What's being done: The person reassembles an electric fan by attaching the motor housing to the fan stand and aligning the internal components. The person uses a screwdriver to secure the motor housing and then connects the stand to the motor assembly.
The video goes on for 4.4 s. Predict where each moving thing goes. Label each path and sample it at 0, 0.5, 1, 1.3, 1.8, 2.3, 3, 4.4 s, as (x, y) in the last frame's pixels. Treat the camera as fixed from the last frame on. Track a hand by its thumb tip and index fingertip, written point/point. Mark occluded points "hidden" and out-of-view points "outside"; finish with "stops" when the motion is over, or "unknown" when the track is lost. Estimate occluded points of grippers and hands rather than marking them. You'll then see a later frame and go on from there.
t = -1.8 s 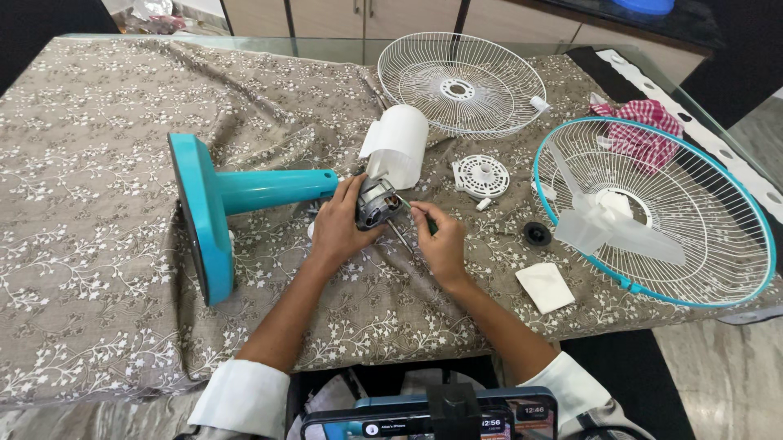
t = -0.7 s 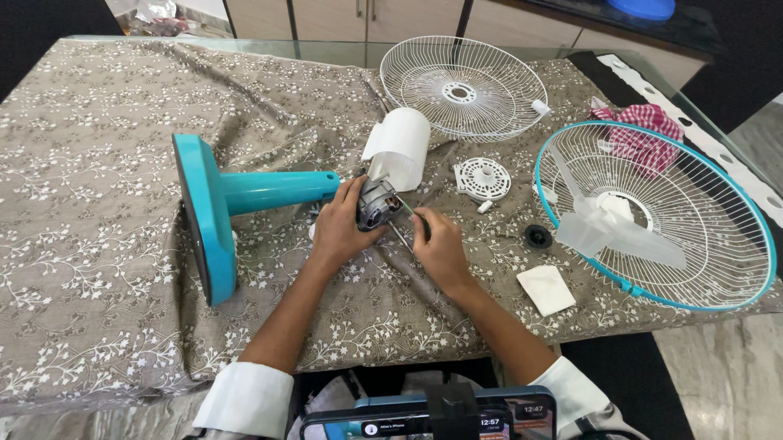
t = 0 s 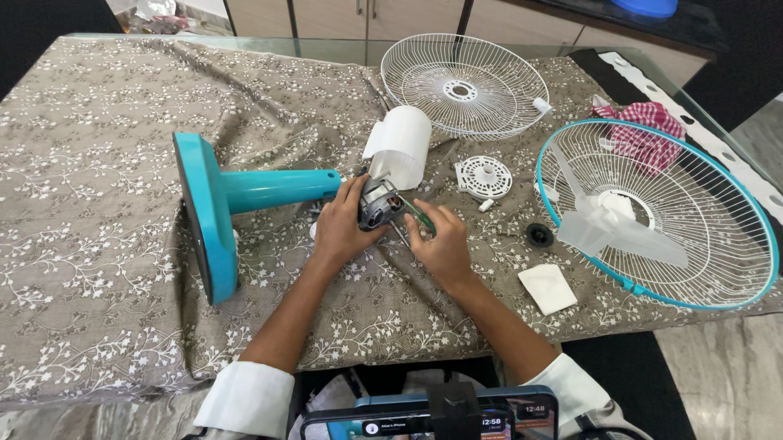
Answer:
right hand: (409, 219)/(416, 203) (414, 218)/(414, 205) (403, 223)/(412, 200) (413, 220)/(414, 217) (415, 221)/(418, 214) (416, 224)/(419, 223) (421, 221)/(422, 229) (418, 202)/(416, 206)

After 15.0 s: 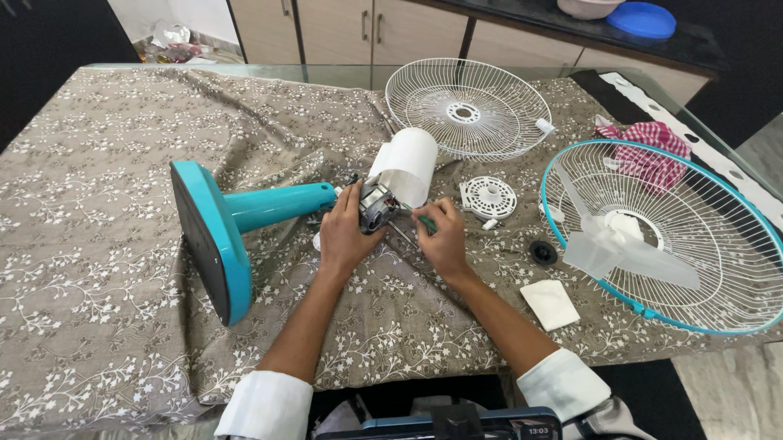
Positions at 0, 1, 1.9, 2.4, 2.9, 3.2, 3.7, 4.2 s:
green-handled screwdriver: (420, 218) (418, 217) (419, 217) (419, 215) (419, 218) (417, 215) (419, 214) (424, 201)

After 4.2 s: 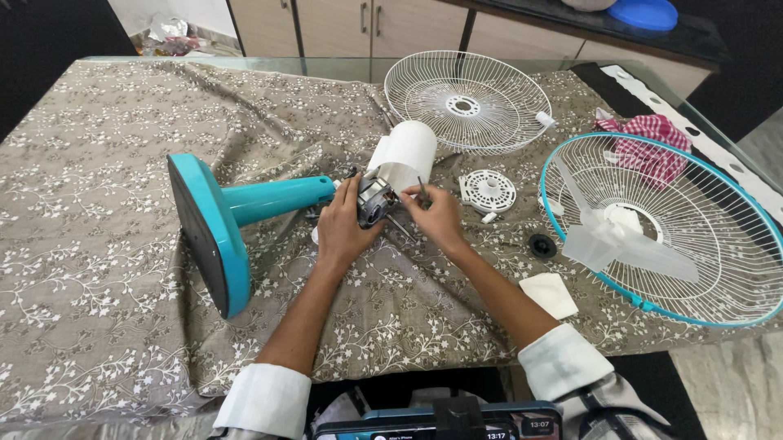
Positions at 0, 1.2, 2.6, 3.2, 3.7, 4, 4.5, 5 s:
green-handled screwdriver: (423, 196) (414, 202) (417, 211) stops
right hand: (405, 200)/(406, 196) (406, 209)/(412, 197) (409, 212)/(406, 202) (412, 205)/(409, 205) (405, 210)/(405, 205) (410, 214)/(407, 202) (411, 209)/(407, 214) (412, 211)/(409, 201)

